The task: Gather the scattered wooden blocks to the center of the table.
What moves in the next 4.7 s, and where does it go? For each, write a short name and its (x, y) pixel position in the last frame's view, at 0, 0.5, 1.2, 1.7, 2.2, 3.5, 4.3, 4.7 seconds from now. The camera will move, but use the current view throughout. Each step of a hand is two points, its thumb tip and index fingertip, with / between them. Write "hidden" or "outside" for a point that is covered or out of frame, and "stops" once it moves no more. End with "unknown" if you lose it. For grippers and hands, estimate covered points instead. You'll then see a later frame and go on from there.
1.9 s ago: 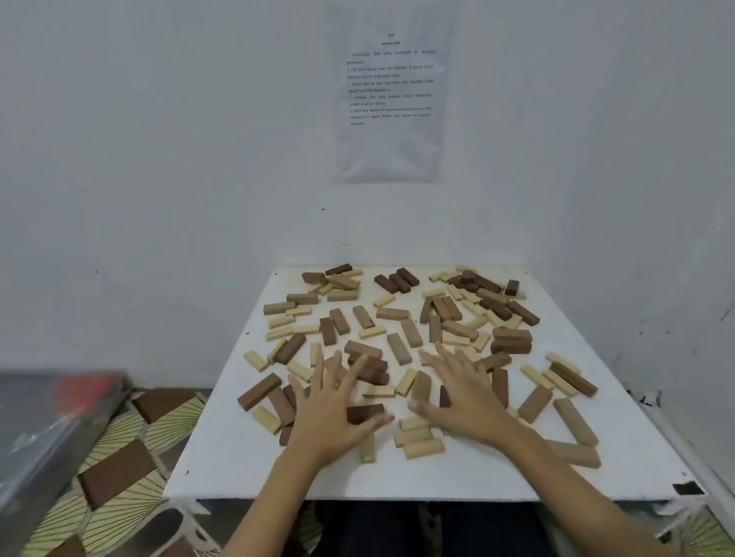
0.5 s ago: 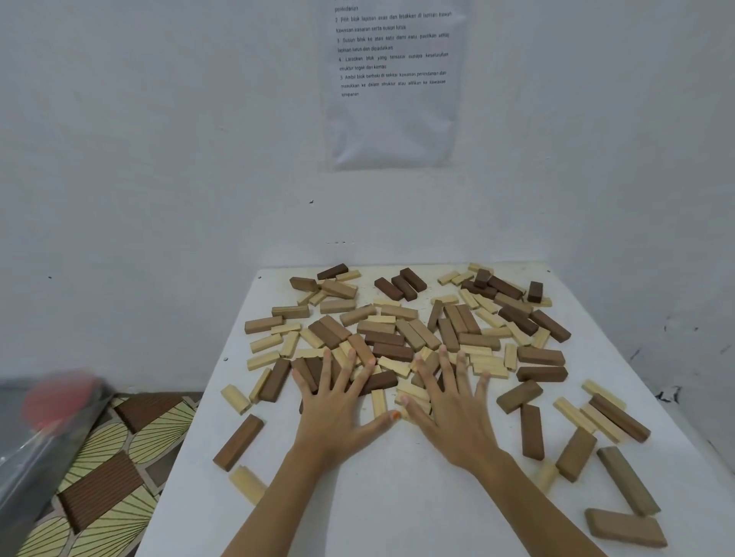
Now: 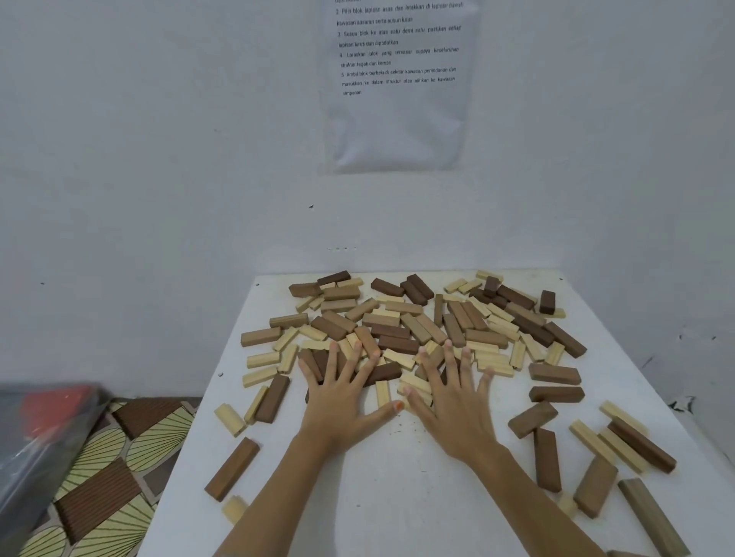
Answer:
brown wooden block: (232, 469) (232, 469) (236, 456) (269, 408) (287, 379) (291, 374) stops
dark brown wooden block: (642, 444) (642, 444) (642, 444) hidden hidden (644, 447) (575, 381) (552, 366)
brown wooden block: outside outside hidden hidden hidden outside (562, 461) (526, 432)
brown wooden block: (595, 485) (595, 485) (595, 485) (595, 485) (595, 485) (595, 485) (552, 424) (523, 400)
light wooden block: (566, 504) (566, 504) (566, 504) hidden hidden hidden (510, 450) (501, 447)
dark brown wooden block: (382, 373) (378, 370) (324, 395) (329, 385) (344, 376) stops
handful of wooden blocks: hidden hidden hidden hidden hidden (542, 437) (487, 394) (467, 380)
left hand: (399, 401)/(378, 345) (386, 394)/(364, 342) (294, 467)/(248, 411) (316, 405)/(283, 360) (328, 373)/(302, 335) (636, 555)/(578, 450) (540, 447)/(508, 403) (503, 410)/(486, 383)
right hand: (408, 386)/(426, 364) (404, 381)/(415, 340) (319, 425)/(319, 377) (331, 385)/(333, 381) (347, 378)/(349, 362) (626, 479)/(625, 461) (554, 397)/(558, 359) (523, 378)/(538, 353)

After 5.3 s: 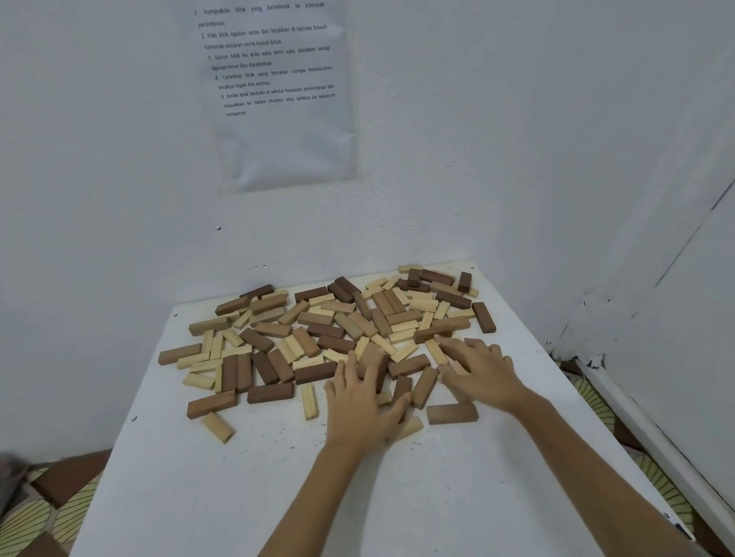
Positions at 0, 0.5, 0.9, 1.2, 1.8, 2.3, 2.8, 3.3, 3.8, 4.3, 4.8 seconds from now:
dark brown wooden block: (458, 353) (453, 354) (450, 356) (457, 359) (448, 359) (402, 333) hidden hidden hidden hidden hidden
brown wooden block: (452, 413) (452, 413) (452, 413) (452, 413) (452, 413) (452, 413) (452, 413) (452, 413) (476, 425) hidden hidden
brown wooden block: (424, 387) (424, 387) (424, 387) (424, 387) (424, 387) (424, 387) (424, 387) (424, 387) (426, 426) (435, 437) (434, 431)
dark brown wooden block: (271, 393) (271, 393) (271, 393) (271, 393) (271, 393) (271, 393) (271, 393) (271, 393) (271, 393) (277, 408) (275, 426)
handful of wooden blocks: (373, 381) (376, 379) (380, 385) (383, 398) (381, 402) (331, 349) (307, 326) hidden hidden hidden hidden
handful of wooden blocks: hidden hidden hidden hidden hidden hidden (333, 390) (333, 390) (346, 407) (339, 421) (331, 429)
left hand: (409, 393)/(382, 347) (412, 404)/(372, 350) (411, 412)/(368, 354) (412, 425)/(384, 361) (388, 404)/(404, 388) (340, 354)/(343, 335) (309, 325)/(310, 315) (334, 362)/(319, 343) (376, 412)/(350, 394) (372, 430)/(349, 405) (359, 431)/(332, 432)
right hand: (441, 368)/(437, 335) (434, 380)/(432, 341) (430, 385)/(441, 333) (438, 385)/(445, 339) (432, 379)/(440, 340) (387, 354)/(395, 315) (338, 321)/(345, 300) (387, 343)/(385, 325) (385, 433)/(404, 383) (396, 441)/(414, 412) (393, 443)/(412, 405)

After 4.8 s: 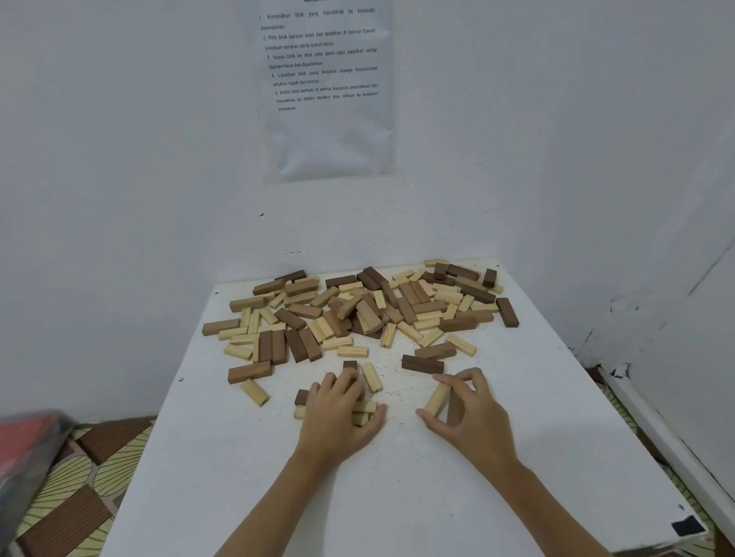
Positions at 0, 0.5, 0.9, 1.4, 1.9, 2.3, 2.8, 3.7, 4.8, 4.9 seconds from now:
brown wooden block: (250, 372) (250, 372) (250, 372) (250, 372) (250, 372) (250, 372) (250, 372) hidden (265, 343) (283, 321)
brown wooden block: (456, 405) (450, 402) (447, 400) (440, 387) (390, 297) (382, 285) hidden hidden hidden hidden
light wooden block: (436, 400) (430, 396) (428, 394) (422, 380) (378, 296) (373, 284) hidden hidden hidden hidden
handful of wooden blocks: (355, 405) (355, 408) (348, 404) (344, 385) (320, 297) (338, 296) hidden hidden hidden hidden
handful of wooden blocks: hidden hidden hidden hidden hidden (280, 339) (280, 339) (284, 342) (301, 327) (321, 310)
left hand: (383, 405)/(358, 404) (382, 411)/(357, 408) (374, 403)/(351, 408) (356, 370)/(338, 392) (331, 269)/(323, 303) (330, 268)/(347, 282) (308, 285)/(331, 285) (279, 361)/(262, 330) (266, 350)/(266, 335) (282, 329)/(280, 316)
right hand: (415, 419)/(434, 387) (410, 408)/(426, 375) (407, 408)/(425, 374) (399, 394)/(419, 360) (362, 300)/(376, 279) (361, 291)/(366, 265) (375, 290)/(366, 267) (289, 344)/(293, 320) (289, 346)/(305, 320) (306, 328)/(323, 305)

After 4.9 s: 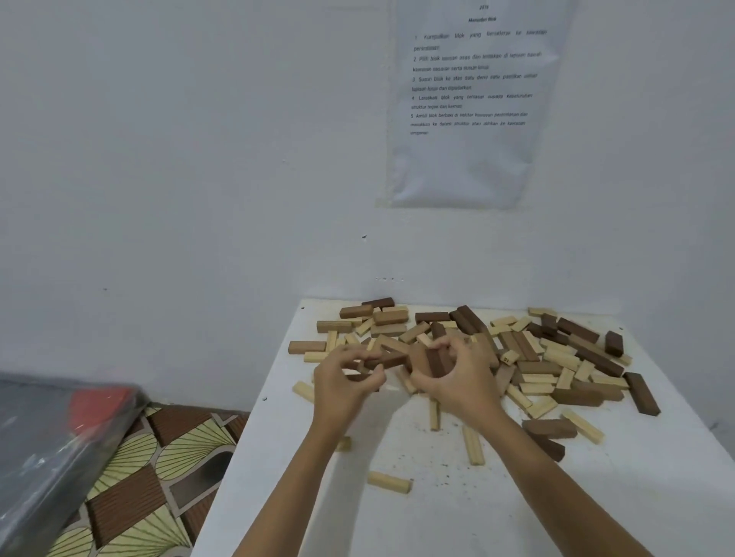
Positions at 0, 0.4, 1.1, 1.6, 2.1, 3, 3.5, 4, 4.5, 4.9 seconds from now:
handful of wooden blocks: (431, 358) (481, 327) hidden hidden hidden hidden hidden hidden hidden hidden
handful of light wooden blocks: hidden hidden (382, 474) (388, 480) (387, 452) (472, 343) hidden hidden hidden hidden
handful of light wooden blocks: hidden hidden (472, 437) (445, 409) (444, 415) (501, 361) hidden hidden hidden hidden
handful of wooden blocks: hidden hidden hidden hidden (330, 346) (330, 346) (330, 346) (338, 339) (343, 340) (346, 342)
left hand: (382, 369)/(384, 355) (453, 328)/(458, 322) (395, 389)/(387, 373) (424, 498)/(397, 440) (398, 461)/(398, 447) (485, 344)/(473, 323) (412, 336)/(402, 317) (361, 367)/(345, 316) (358, 367)/(350, 321) (355, 363)/(359, 319)
right hand: (408, 373)/(428, 349) (472, 337)/(482, 321) (462, 389)/(462, 381) (431, 412)/(452, 407) (453, 428)/(453, 418) (505, 355)/(503, 341) (443, 333)/(437, 313) (367, 355)/(380, 312) (380, 364)/(380, 317) (382, 364)/(378, 317)

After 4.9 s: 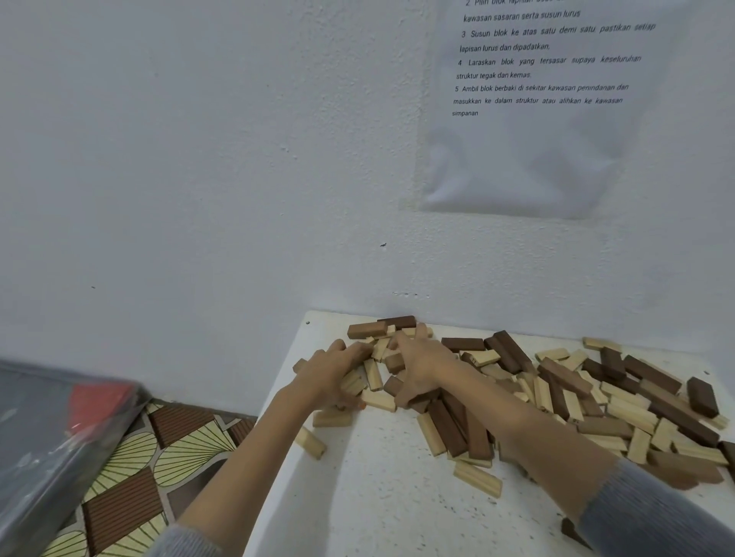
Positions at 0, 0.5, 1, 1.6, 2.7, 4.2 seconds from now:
handful of wooden blocks: (355, 372) (359, 374) (382, 358) (520, 408) hidden hidden
handful of wooden blocks: (397, 365) (395, 368) (423, 351) (560, 402) hidden hidden
handful of wooden blocks: hidden hidden hidden (321, 414) (321, 409) (348, 411)
left hand: (364, 401)/(372, 344) (361, 400)/(369, 364) (394, 388)/(394, 347) (533, 435)/(531, 381) (371, 444)/(322, 359) (371, 411)/(354, 418)
right hand: (397, 404)/(395, 340) (393, 408)/(399, 350) (421, 384)/(425, 332) (541, 435)/(560, 386) (394, 357)/(396, 327) (379, 353)/(370, 336)

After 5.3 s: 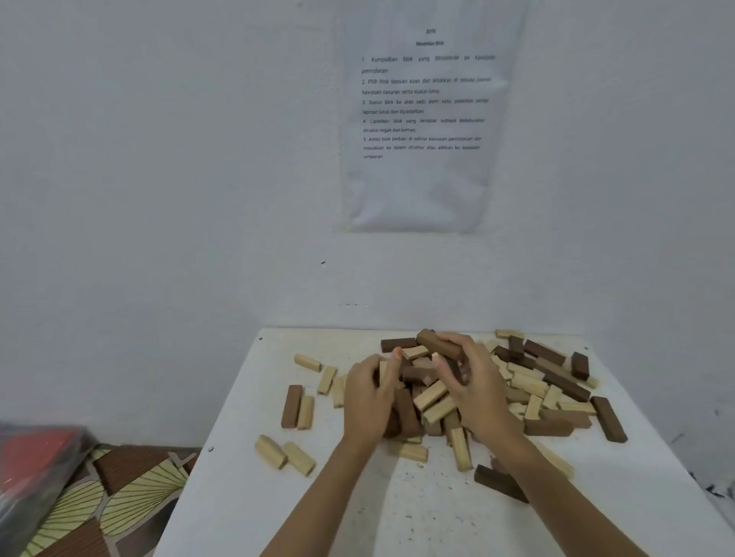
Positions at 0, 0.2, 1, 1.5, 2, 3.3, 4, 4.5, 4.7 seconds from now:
handful of wooden blocks: (388, 371) (429, 360) hidden hidden hidden hidden hidden hidden hidden
handful of wooden blocks: (440, 347) (470, 362) hidden hidden hidden hidden hidden hidden hidden
handful of wooden blocks: (292, 425) (292, 425) (292, 425) (294, 424) (297, 408) (423, 369) hidden hidden hidden
handful of light wooden blocks: hidden (353, 386) (346, 385) (342, 385) (336, 390) (458, 371) hidden hidden hidden
light wooden block: (308, 362) (308, 362) (308, 362) (308, 362) (308, 362) (308, 362) (314, 366) (331, 385) (337, 378)
light wooden block: hidden hidden hidden hidden hidden (315, 437) (315, 437) (325, 444) (350, 428)
left hand: (397, 350)/(382, 385) (437, 346)/(429, 372) (369, 373)/(358, 346) (336, 468)/(291, 385) (311, 420)/(310, 398) (429, 364)/(422, 342) (338, 385)/(327, 358) (323, 401)/(323, 386) (331, 379)/(331, 371)
right hand: (434, 357)/(436, 337) (468, 367)/(463, 355) (430, 363)/(423, 350) (334, 398)/(348, 362) (334, 400)/(336, 374) (457, 363)/(450, 341) (319, 418)/(323, 396) (324, 446)/(329, 437) (350, 433)/(355, 425)

